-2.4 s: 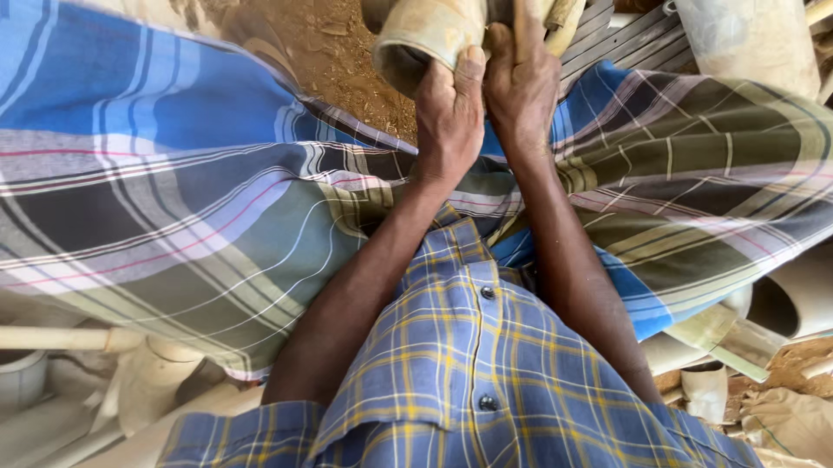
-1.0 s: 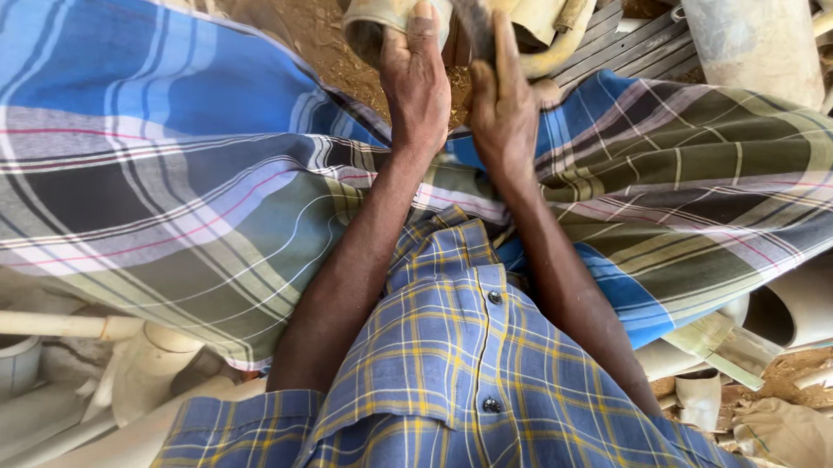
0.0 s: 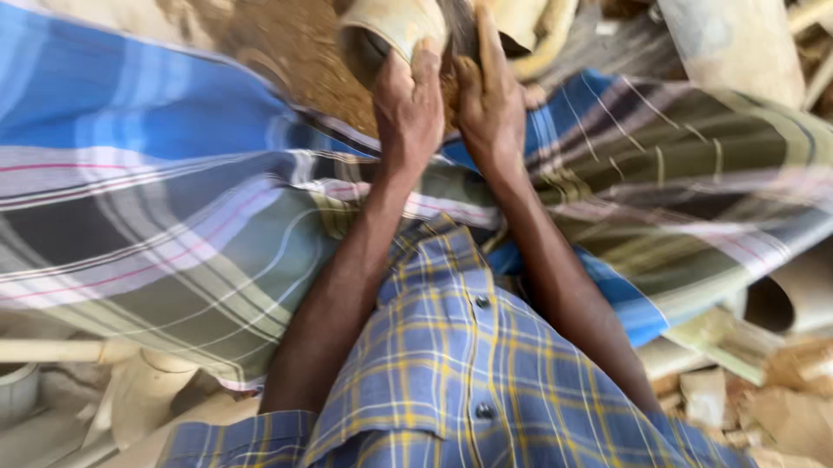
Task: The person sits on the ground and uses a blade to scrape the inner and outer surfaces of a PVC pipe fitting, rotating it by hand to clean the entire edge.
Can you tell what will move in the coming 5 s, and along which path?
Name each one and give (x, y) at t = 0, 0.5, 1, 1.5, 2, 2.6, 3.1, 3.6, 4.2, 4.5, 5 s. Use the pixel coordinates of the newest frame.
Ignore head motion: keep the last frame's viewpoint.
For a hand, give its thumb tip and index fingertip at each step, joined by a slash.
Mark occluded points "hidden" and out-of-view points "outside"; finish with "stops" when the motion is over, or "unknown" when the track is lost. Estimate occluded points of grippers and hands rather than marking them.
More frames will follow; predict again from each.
dirty PVC pipe fitting: (388, 31) (397, 32) (390, 28) (407, 32) (399, 35) (404, 35) (391, 24) (393, 27) (419, 38) stops
left hand: (429, 44)/(426, 38) (443, 48)/(437, 39) (434, 41)/(433, 32) (445, 53)/(444, 46) (436, 55)/(433, 41) (436, 47)/(434, 38) (415, 34)/(419, 33) (415, 39)/(416, 28) (410, 25)/(404, 10) (397, 20)/(404, 7) (394, 9)/outside
right hand: (464, 66)/(490, 25) (473, 41)/(486, 12) (462, 69)/(484, 21) (472, 32)/(477, 20) (459, 47)/(478, 11) (471, 63)/(488, 28) (457, 65)/(485, 16) (470, 59)/(493, 25) (461, 47)/(477, 8) (458, 68)/(486, 14) (462, 51)/(492, 7)

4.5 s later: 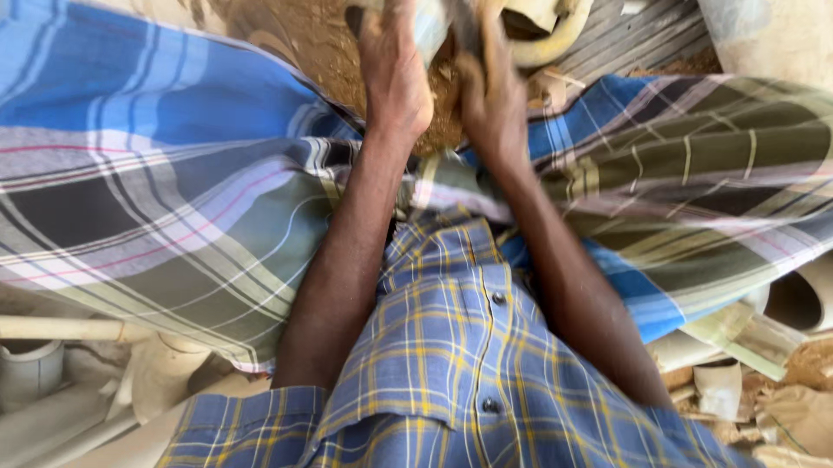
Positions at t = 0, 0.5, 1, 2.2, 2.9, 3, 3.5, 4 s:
dirty PVC pipe fitting: (423, 22) (426, 24) (389, 6) (423, 19) (422, 16) (428, 24) (407, 16) (418, 26)
metal blade with teal handle: (466, 27) (477, 15) (455, 16) (473, 14) (478, 8) (473, 17) (447, 19) (474, 10)
left hand: (400, 3)/outside outside (427, 6)/outside (428, 3)/outside (420, 2)/outside (416, 13)/(415, 3) outside outside
right hand: (464, 52)/outside (468, 34)/outside (458, 57)/(486, 8) (465, 22)/outside (474, 29)/outside (462, 28)/outside (456, 68)/(481, 16) (471, 24)/outside

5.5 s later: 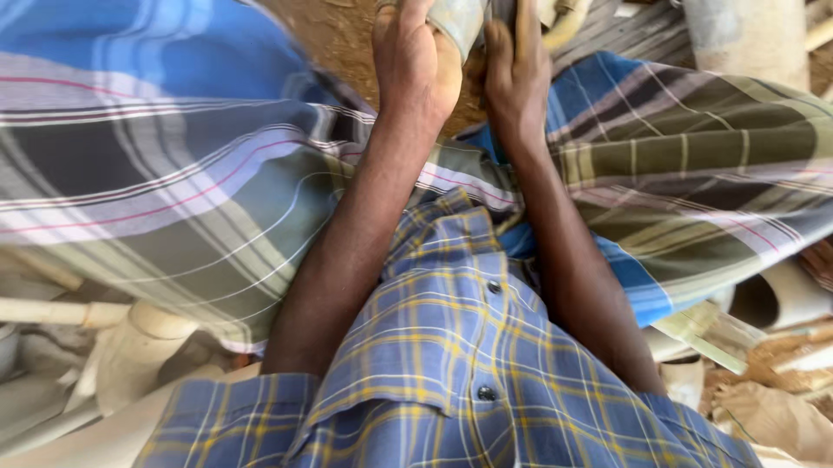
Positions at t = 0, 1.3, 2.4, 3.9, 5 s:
dirty PVC pipe fitting: (450, 20) outside (445, 4) (483, 15) (478, 19)
metal blade with teal handle: (502, 10) (489, 14) (506, 19) (534, 14) (524, 8)
left hand: outside outside (473, 9)/outside (499, 44)/(492, 29) outside
right hand: (496, 30)/outside (490, 62)/(519, 17) (500, 52)/(535, 9) (528, 24)/outside (512, 30)/outside

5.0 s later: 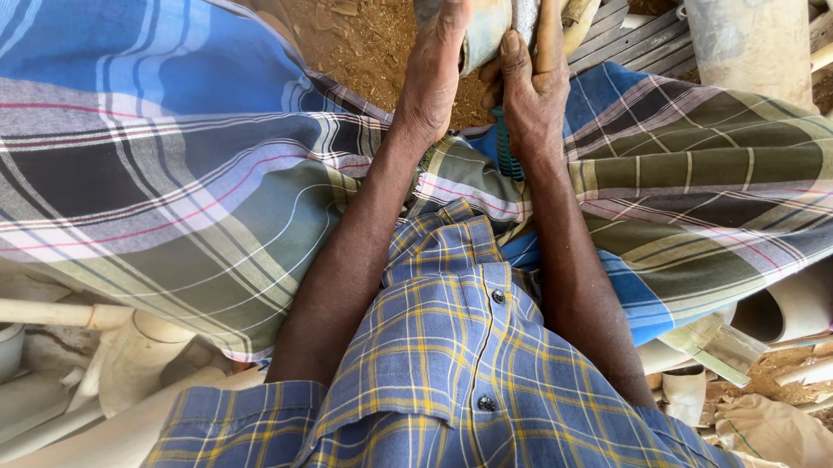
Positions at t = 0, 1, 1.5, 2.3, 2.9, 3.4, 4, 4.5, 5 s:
dirty PVC pipe fitting: (478, 27) (460, 23) (472, 17) (467, 12) (472, 14) (471, 18) (466, 19) (456, 18) (470, 22)
metal blade with teal handle: (523, 17) (511, 13) (507, 16) (504, 3) (497, 8) (503, 7) (493, 10) (478, 19) (503, 11)
left hand: (448, 7)/outside outside outside outside outside outside outside outside outside
right hand: (511, 39)/outside (503, 40)/outside (497, 39)/outside (497, 23)/outside (492, 15)/(492, 7) (496, 24)/outside (489, 22)/outside (484, 55)/outside (500, 24)/(501, 6)

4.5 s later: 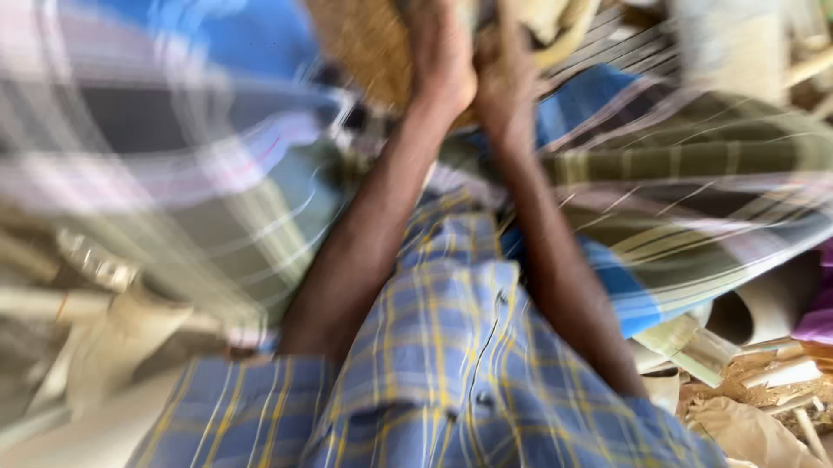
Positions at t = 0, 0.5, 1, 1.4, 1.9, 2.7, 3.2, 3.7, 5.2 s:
dirty PVC pipe fitting: (463, 13) (476, 18) (404, 17) (407, 10) (418, 32) (392, 8) (427, 23) (395, 12) (459, 22)
metal blade with teal handle: (485, 14) (509, 9) (480, 19) (480, 11) (474, 13) (463, 17) (469, 15) (475, 14) (495, 20)
left hand: outside outside outside outside (474, 2)/(462, 20) outside (482, 2)/(475, 18) outside outside
right hand: (489, 50)/outside (506, 22)/(507, 5) (483, 49)/(503, 11) (484, 38)/(499, 0) (507, 33)/(506, 17) (469, 50)/(487, 16) (507, 23)/(513, 5) (477, 32)/outside (491, 30)/(499, 5)

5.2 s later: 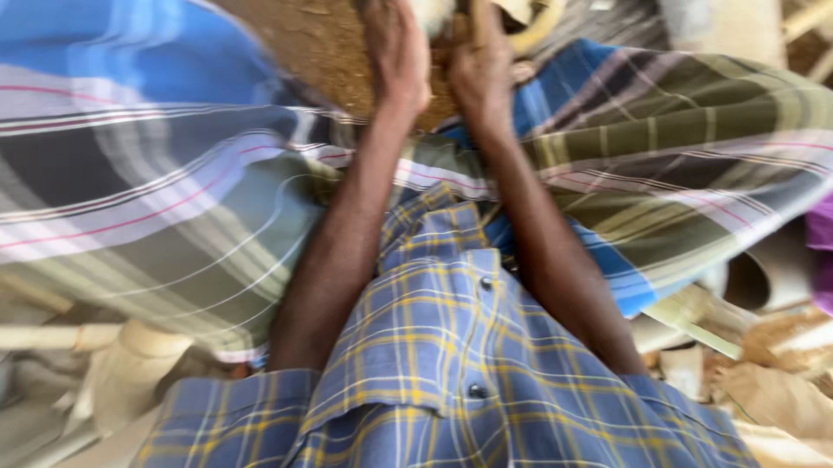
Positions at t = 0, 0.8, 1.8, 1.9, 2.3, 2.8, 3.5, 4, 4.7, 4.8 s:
right hand: (459, 17)/outside (446, 23)/outside (466, 23)/(470, 3) (452, 33)/outside (461, 21)/outside (463, 34)/outside (468, 16)/outside (472, 10)/outside (465, 19)/(467, 1) (462, 20)/(461, 9)

